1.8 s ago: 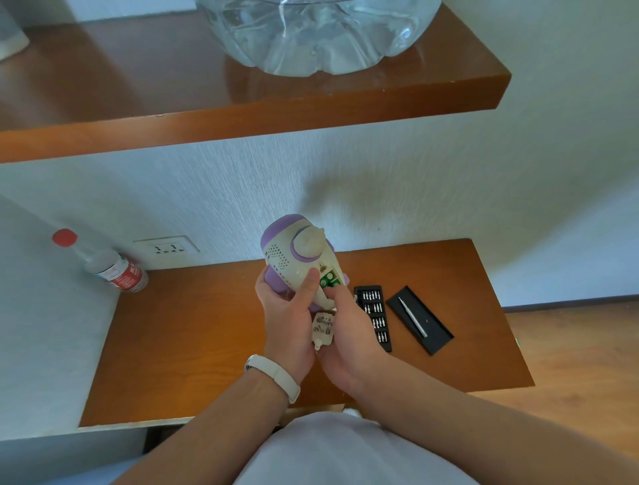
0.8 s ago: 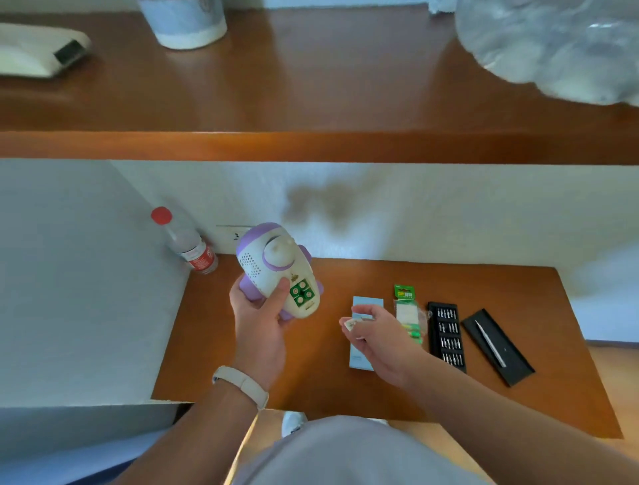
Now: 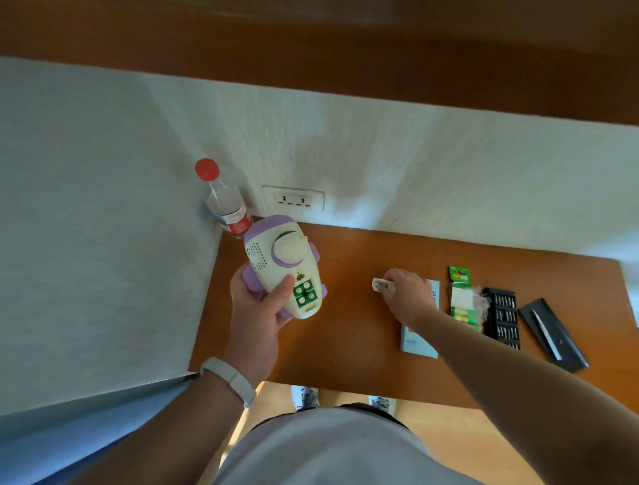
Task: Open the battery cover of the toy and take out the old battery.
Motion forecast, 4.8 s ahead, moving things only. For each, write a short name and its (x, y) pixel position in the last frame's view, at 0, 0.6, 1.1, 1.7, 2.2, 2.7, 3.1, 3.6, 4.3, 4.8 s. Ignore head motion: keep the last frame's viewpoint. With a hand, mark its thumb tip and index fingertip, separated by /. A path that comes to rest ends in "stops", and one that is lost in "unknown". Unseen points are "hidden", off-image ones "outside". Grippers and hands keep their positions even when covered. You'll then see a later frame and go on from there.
white and purple toy: (284, 266) (331, 263) (463, 254) (550, 273) (541, 277) (520, 264) (494, 257) (492, 267) (480, 260) (420, 251)
bunch of old green batteries: (305, 293) (350, 293) (478, 298) hidden hidden (515, 323) (494, 322) (484, 320) (467, 312) (437, 322)
left hand: (293, 285)/(271, 260) (345, 280)/(318, 251) (490, 284)/(447, 228) (570, 337)/(544, 231) (549, 353)/(547, 247) (531, 330)/(521, 233) (508, 321)/(497, 218) (481, 313)/(499, 239) (488, 312)/(476, 234) (456, 314)/(397, 222)
right hand: (382, 284)/(381, 283) (397, 283)/(393, 274) (482, 272)/(450, 274) (571, 264)/(515, 259) (535, 273)/(497, 268) (513, 267)/(499, 270) (494, 289)/(465, 286) (478, 279)/(473, 269) (461, 281)/(440, 269) (425, 298)/(412, 292)

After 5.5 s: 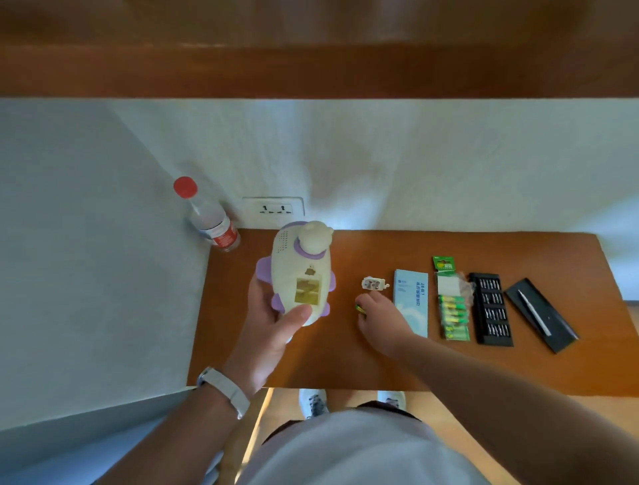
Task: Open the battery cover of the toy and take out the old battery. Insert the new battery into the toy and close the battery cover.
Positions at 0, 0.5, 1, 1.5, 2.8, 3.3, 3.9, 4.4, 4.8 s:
white and purple toy: (301, 272) (299, 283) (306, 288) (301, 293) (307, 294) stops
bunch of old green batteries: (360, 310) (351, 305) (356, 311) (359, 319) (449, 314) (501, 335) (526, 331) (565, 321) (553, 300)
light blue cardboard box: (411, 301) (411, 301) (411, 301) (411, 301) (411, 301) (414, 294) (476, 306) (511, 332) (516, 329)
left hand: (314, 305)/(292, 265) (308, 317)/(294, 277) (321, 316)/(306, 286) (318, 327)/(307, 299) (408, 334)/(393, 323) (439, 302)/(399, 278) (492, 300)/(478, 270) (522, 329)/(527, 305) (512, 286)/(525, 287)
right hand: (361, 312)/(356, 301) (351, 307)/(351, 296) (356, 314)/(353, 305) (354, 319)/(354, 310) (439, 311)/(434, 307) (495, 320)/(486, 315) (507, 303)/(500, 303) (534, 298)/(516, 287) (527, 311)/(526, 300)

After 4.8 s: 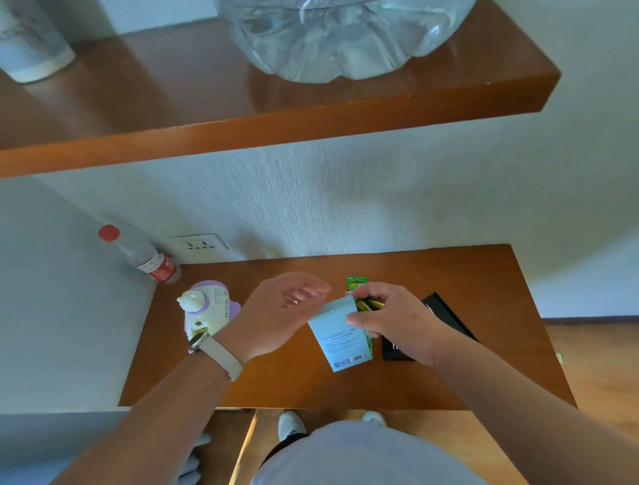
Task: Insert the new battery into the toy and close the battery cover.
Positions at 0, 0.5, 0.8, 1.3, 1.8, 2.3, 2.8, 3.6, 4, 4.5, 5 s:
bunch of old green batteries: (369, 305) (377, 307) (375, 307) (372, 301) (376, 298) (381, 301) (327, 273) (295, 281) (296, 283) (298, 279) (302, 287)
light blue cardboard box: (340, 334) (360, 340) (366, 341) (354, 335) (345, 328) (329, 334) (306, 339) (285, 338) stops
left hand: (321, 294)/(331, 294) (335, 315)/(348, 307) (339, 320)/(360, 289) (317, 299)/(325, 306) (337, 322)/(327, 289) (323, 315)/(316, 289) (305, 310)/(301, 287) (287, 309)/(284, 288) (288, 315)/(290, 294) stops
right hand: (347, 317)/(345, 307) (353, 320)/(349, 303) (352, 319)/(349, 307) (348, 314)/(349, 305) (350, 309)/(346, 305) (354, 310)/(357, 301) (302, 286)/(302, 288) (269, 290)/(275, 293) (267, 290)/(286, 298) (281, 283)/(283, 289) (273, 296)/(287, 302)

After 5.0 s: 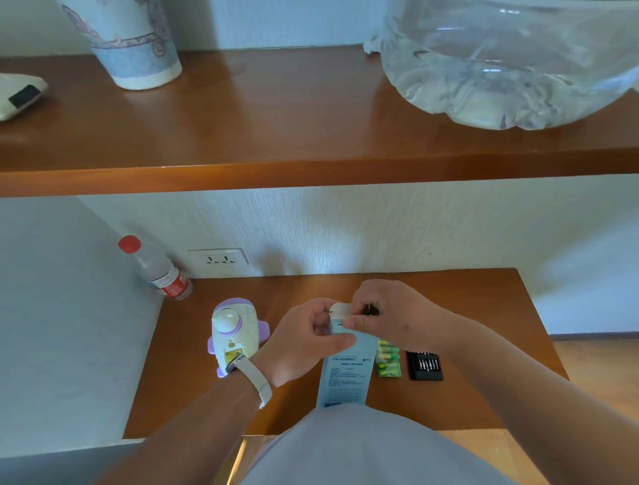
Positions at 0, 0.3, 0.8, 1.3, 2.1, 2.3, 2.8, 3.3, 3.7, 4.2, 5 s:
light blue cardboard box: (347, 361) (347, 361) (344, 361) (346, 364) (345, 365) (343, 362) (342, 362) (349, 359) (350, 358) (349, 360) (342, 337)
left hand: (353, 337)/(348, 318) (354, 337)/(348, 318) (349, 333)/(343, 315) (352, 337)/(346, 319) (352, 335)/(345, 316) (350, 328)/(344, 309) (342, 328)/(337, 306) (347, 325)/(342, 304) (349, 319)/(341, 302) (342, 317)/(340, 301) (330, 310)/(324, 300)
right hand: (341, 319)/(354, 324) (360, 299)/(340, 311) (361, 297)/(363, 298) (360, 314)/(354, 305) (360, 291)/(344, 279) (349, 286)/(340, 273) (355, 313)/(345, 302) (362, 284)/(346, 300) (360, 297)/(350, 302) (355, 315)/(348, 308) (350, 342)/(352, 332)

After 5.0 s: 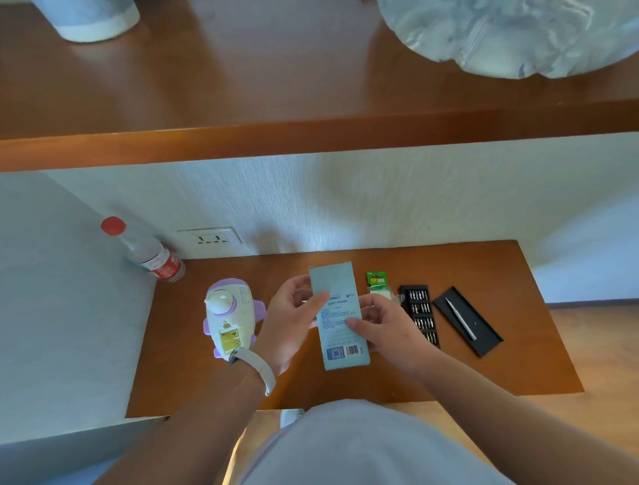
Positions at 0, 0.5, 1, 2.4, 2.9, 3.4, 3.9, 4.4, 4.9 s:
light blue cardboard box: (338, 316) (348, 327) (340, 318) stops
green and gold AA battery: hidden hidden hidden hidden hidden (382, 311) (386, 309) (392, 307) (412, 298)
green and gold AA battery: hidden hidden hidden hidden hidden (382, 316) (387, 314) (393, 312) (412, 304)
left hand: (326, 289)/(320, 278) (340, 334)/(333, 317) (337, 326)/(336, 312) (383, 333)/(382, 318) (381, 333)/(377, 319) (378, 333)/(377, 319) (377, 334)/(377, 320) (378, 334)/(377, 320) (387, 326)/(382, 312)
right hand: (347, 320)/(348, 310) (353, 330)/(356, 323) (349, 327)/(354, 320) (396, 312)/(392, 306) (394, 316)/(390, 305) (391, 313)/(387, 302) (390, 314)/(389, 303) (392, 309)/(393, 308) (415, 305)/(416, 307)

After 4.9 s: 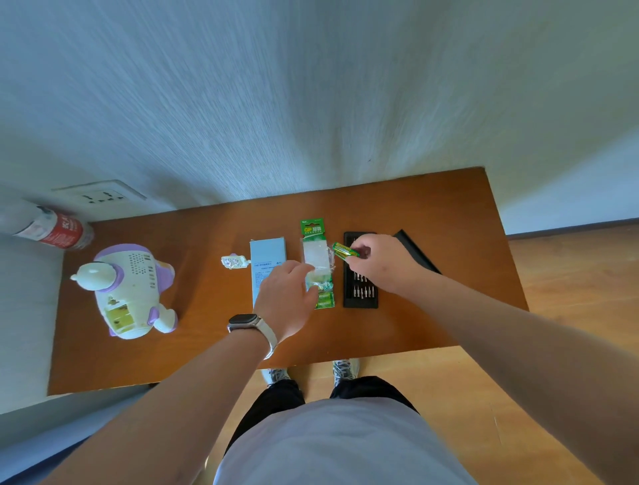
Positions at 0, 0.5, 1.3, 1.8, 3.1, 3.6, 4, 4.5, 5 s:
green and gold AA battery: (345, 249) (315, 241) (127, 304) (69, 319) (111, 316) stops
green and gold AA battery: (344, 255) (327, 246) (167, 284) (122, 309) stops
left hand: (315, 283)/(313, 267) (317, 246)/(325, 241) (121, 299)/(123, 293) (82, 322)/(66, 310) (109, 322)/(108, 304) (107, 327)/(98, 312) (148, 327)/(155, 306) (269, 323)/(273, 305) (314, 313)/(317, 294)
right hand: (348, 256)/(350, 259) (320, 255)/(321, 256) (171, 293)/(168, 286) (119, 317)/(114, 308) (119, 317)/(122, 312) (121, 321)/(132, 309) (181, 332)/(199, 311) (309, 318)/(314, 301) (345, 293)/(345, 279)

